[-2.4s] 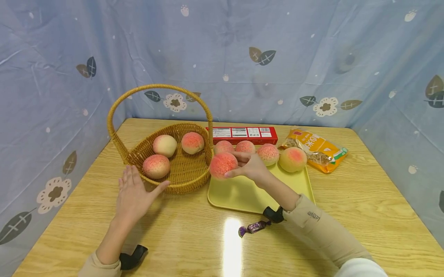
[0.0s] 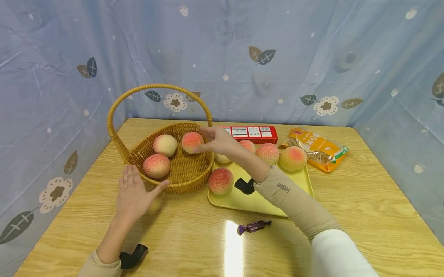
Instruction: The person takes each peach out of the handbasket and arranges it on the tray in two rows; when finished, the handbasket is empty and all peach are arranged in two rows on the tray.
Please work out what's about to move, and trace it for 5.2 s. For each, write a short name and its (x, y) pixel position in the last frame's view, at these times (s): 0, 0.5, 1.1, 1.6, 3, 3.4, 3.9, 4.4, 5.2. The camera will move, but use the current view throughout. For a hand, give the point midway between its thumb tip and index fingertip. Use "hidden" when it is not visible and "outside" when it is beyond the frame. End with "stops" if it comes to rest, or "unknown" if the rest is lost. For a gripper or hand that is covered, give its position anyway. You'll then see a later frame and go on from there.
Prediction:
pink speckled peach: (192, 142) (192, 142) (191, 144) (191, 142) (178, 139) (194, 145) (230, 156) (246, 171) (247, 183)
right hand: (196, 139) (183, 144) (184, 144) (189, 143) (179, 141) (198, 143) (236, 155) (253, 169) (251, 184)

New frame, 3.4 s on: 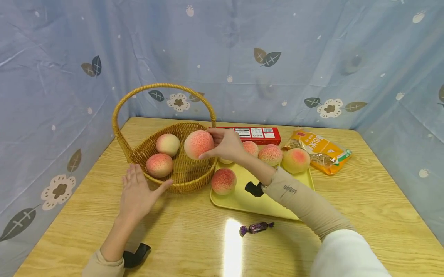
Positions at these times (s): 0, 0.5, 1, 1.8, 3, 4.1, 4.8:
pink speckled peach: (198, 145) (234, 157) (250, 172) (250, 184) (249, 180) stops
right hand: (202, 143) (240, 156) (256, 170) (253, 185) (210, 159) (158, 150) (155, 165)

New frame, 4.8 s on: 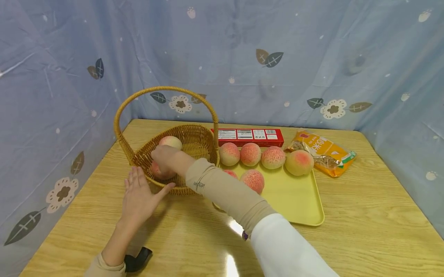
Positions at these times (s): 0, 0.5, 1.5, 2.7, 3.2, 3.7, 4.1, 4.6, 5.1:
pink and cream speckled peach: (161, 169) (161, 163) (192, 156) (272, 171) (284, 179) (279, 185) (277, 186) stops
right hand: (157, 167) (161, 163) (197, 151) (281, 169) (292, 176) (285, 183) (281, 185) (280, 186) (279, 168)

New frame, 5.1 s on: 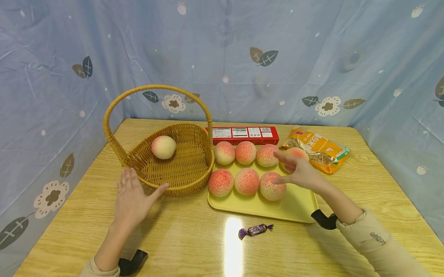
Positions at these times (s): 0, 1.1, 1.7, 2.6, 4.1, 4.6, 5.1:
pale peach with pink blush: (164, 147) (164, 147) (164, 147) (162, 149) (152, 140) (178, 142) (220, 151)
right hand: (274, 167) (190, 142) (159, 128) (157, 143) (151, 138) (178, 138) (224, 148)

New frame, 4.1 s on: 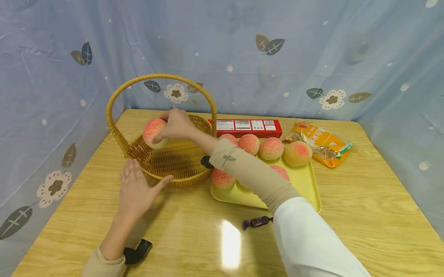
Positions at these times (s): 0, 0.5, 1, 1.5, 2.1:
pale peach with pink blush: (156, 133) (182, 137) (225, 147) (263, 158) hidden
right hand: (155, 131) (183, 132) (229, 143) (270, 154) unknown

